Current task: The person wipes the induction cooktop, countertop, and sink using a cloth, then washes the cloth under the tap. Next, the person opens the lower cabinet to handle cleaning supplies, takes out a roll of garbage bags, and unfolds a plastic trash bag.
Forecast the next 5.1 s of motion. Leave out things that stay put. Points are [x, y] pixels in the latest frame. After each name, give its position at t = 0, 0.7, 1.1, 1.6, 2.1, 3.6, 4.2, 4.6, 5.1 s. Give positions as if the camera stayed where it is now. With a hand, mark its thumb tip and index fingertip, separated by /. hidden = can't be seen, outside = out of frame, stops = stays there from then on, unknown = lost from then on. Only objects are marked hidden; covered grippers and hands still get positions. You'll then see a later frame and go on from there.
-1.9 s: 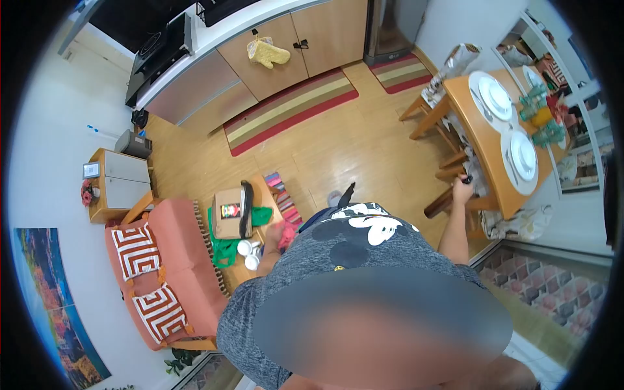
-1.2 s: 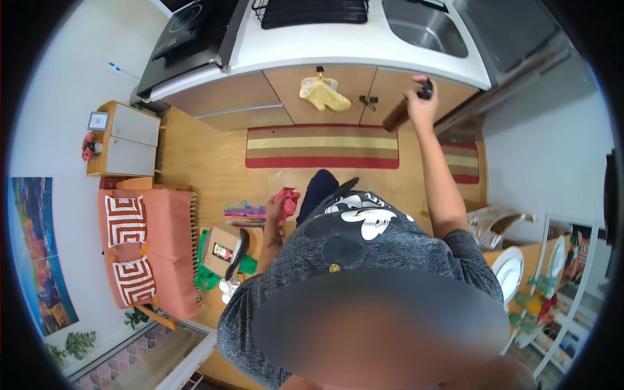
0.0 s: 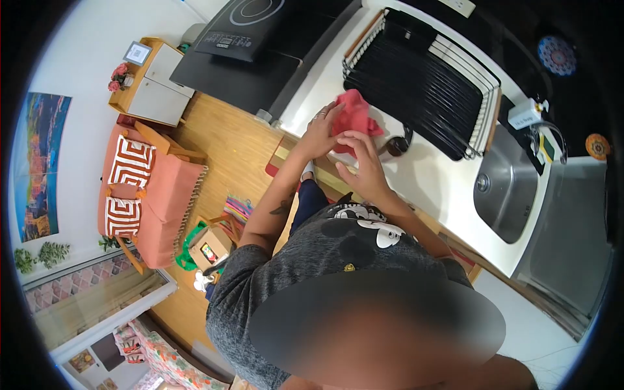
red cleaning cloth: [355, 117] [331, 119] [331, 119] [331, 119] [331, 119] [303, 43] outside stops
black induction cooktop: [249, 19] [249, 19] [249, 19] [249, 19] [249, 19] [249, 19] [259, 31] stops
left hand: [345, 130]/[339, 105] outside outside outside outside outside outside outside outside
right hand: [342, 163]/[344, 141] outside outside outside outside [312, 33]/[308, 26] [293, 16]/[304, 21] [270, 21]/[287, 27] [281, 20]/[291, 27]

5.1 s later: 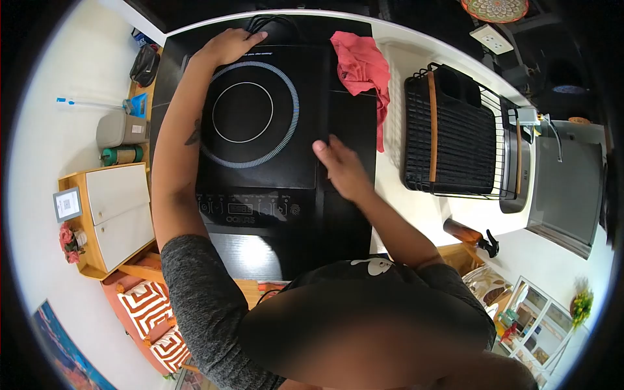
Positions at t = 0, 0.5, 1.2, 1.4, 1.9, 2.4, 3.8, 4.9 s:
red cleaning cloth: [362, 66] [337, 28] [370, 77] [364, 52] [379, 84] [413, 20] [399, 264] [186, 39]
left hand: [265, 36]/[245, 44] [255, 36]/[254, 35] [267, 31]/[250, 36] [266, 26]/[257, 28] [276, 43]/[276, 37] [259, 49]/[261, 42] [385, 307]/[381, 278] [189, 49]/[187, 33]
right hand: [320, 142]/[322, 134] [322, 33]/[317, 24] [365, 75]/[366, 66] [362, 57]/[365, 50] [384, 58]/[389, 54] [414, 5]/[414, 1] [400, 267]/[410, 249] [355, 282]/[354, 278]

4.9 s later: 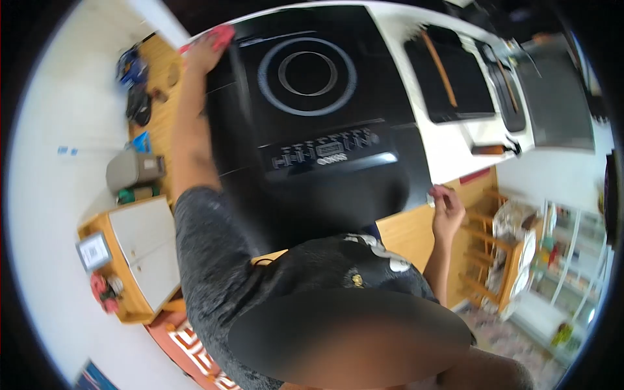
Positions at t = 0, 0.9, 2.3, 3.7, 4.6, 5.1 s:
red cleaning cloth: [216, 37] [453, 186] [528, 114] [522, 69] [528, 94] [511, 56]
left hand: [223, 44]/[214, 33] [449, 192]/[458, 181] [529, 120]/[529, 115] [526, 76]/[523, 72] [509, 62]/[507, 44] [503, 52]/[500, 38]
right hand: [438, 191]/[435, 187] [493, 221]/[493, 218] [535, 158]/[534, 157] [528, 159]/[527, 158] [530, 93]/[527, 84] [510, 58]/[513, 52]

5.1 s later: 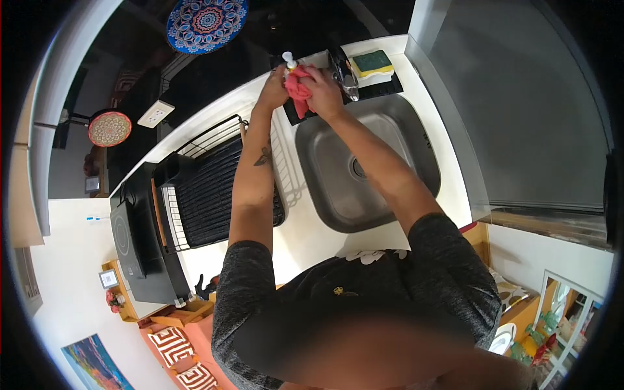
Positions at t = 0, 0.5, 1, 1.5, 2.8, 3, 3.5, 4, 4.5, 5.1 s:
red cleaning cloth: [297, 90] [314, 84] [321, 120] [300, 175] [310, 121] [320, 147] [313, 109] [297, 101] [341, 136] [326, 131]
white dish soap dispenser: [293, 70] [293, 85] [265, 93] [250, 101] [253, 89] stops
black faucet mat: [336, 97] [336, 97] [336, 97] [336, 97] [313, 95] [315, 93] [325, 70] [327, 62] [326, 71] [316, 83]
left hand: [297, 86]/[287, 63] [301, 95]/[291, 69] [269, 97]/[252, 79] [254, 102]/[233, 87] [288, 108]/[281, 113] [296, 96]/[293, 104] [325, 64]/[316, 63] [326, 66]/[315, 57] [321, 62]/[312, 58] [298, 79]/[292, 75]
right hand: [305, 91]/[301, 75] [303, 73]/[305, 64] [313, 123]/[317, 109] [304, 183]/[298, 178] [313, 127]/[314, 110] [317, 151]/[323, 136] [288, 108]/[289, 97] [292, 89]/[288, 81] [329, 133]/[328, 130] [322, 145]/[315, 139]

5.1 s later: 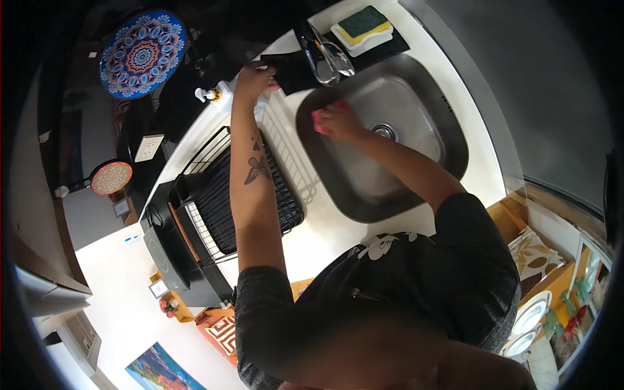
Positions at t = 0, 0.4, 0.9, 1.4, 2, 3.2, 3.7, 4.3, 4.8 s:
red cleaning cloth: [327, 117] [381, 122] [390, 107] [391, 109] [392, 107] [402, 114] [413, 113] stops
white dish soap dispenser: [222, 97] [222, 97] [239, 101] [241, 92] [281, 61] [283, 62] [276, 65] [275, 73] [274, 63]
black faucet mat: [294, 72] [292, 83] [308, 92] stops
left hand: [277, 68]/[270, 64] [274, 89]/[263, 82] [234, 106]/[208, 100] [246, 93]/[221, 89] [294, 75]/[264, 52] [238, 135]/[208, 131] [286, 76]/[262, 59] [286, 78]/[255, 55] [359, 67]/[357, 48]
right hand: [328, 130]/[319, 125] [393, 105]/[386, 96] [395, 118]/[390, 104] [398, 123]/[392, 106] [398, 122]/[393, 107] [404, 107]/[404, 96] [380, 28]/[367, 18] [378, 5]/[376, 3] [358, 4]/[363, 5]

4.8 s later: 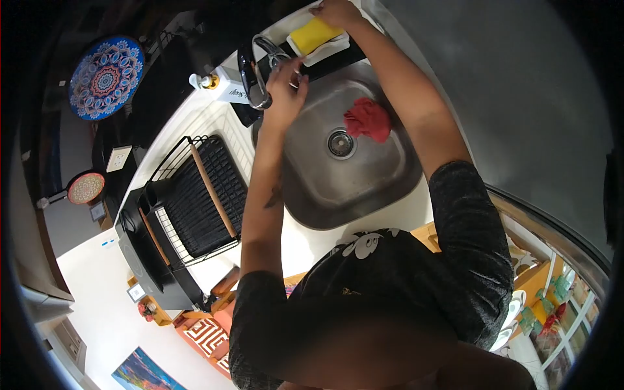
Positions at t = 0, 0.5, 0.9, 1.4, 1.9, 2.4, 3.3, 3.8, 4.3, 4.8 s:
red cleaning cloth: [368, 120] [361, 120] [346, 74] [375, 46] [416, 115] [318, 176] [321, 157] [311, 153] [346, 118] [308, 115]
yellow and green sponge: [314, 34] [320, 30] [320, 30] [320, 29] [317, 29] [313, 33] [303, 41] stops
chrome faucet: [253, 78] [250, 71] [250, 71] [250, 71] [250, 71] [286, 91] [266, 93] [252, 95] stops
metal sink strainer: [340, 144] [340, 144] [340, 144] [340, 144] [340, 144] [340, 144] hidden hidden [333, 143] [301, 142]
left hand: [304, 81]/[303, 61] [319, 53]/[308, 20] [321, 52]/[312, 23] [323, 50]/[310, 24] [323, 49]/[305, 18] [280, 175]/[277, 164] [305, 147]/[298, 138] [302, 121]/[304, 117] [338, 142]/[337, 137] [300, 141]/[298, 143]
right hand: [316, 12]/[322, 13] [362, 115]/[364, 108] [345, 76]/[349, 64] [368, 39]/[370, 26] [389, 117]/[387, 107] [299, 98]/[307, 78] [305, 112]/[312, 120] [316, 126]/[314, 115] [366, 131]/[358, 117] [318, 128]/[312, 109]

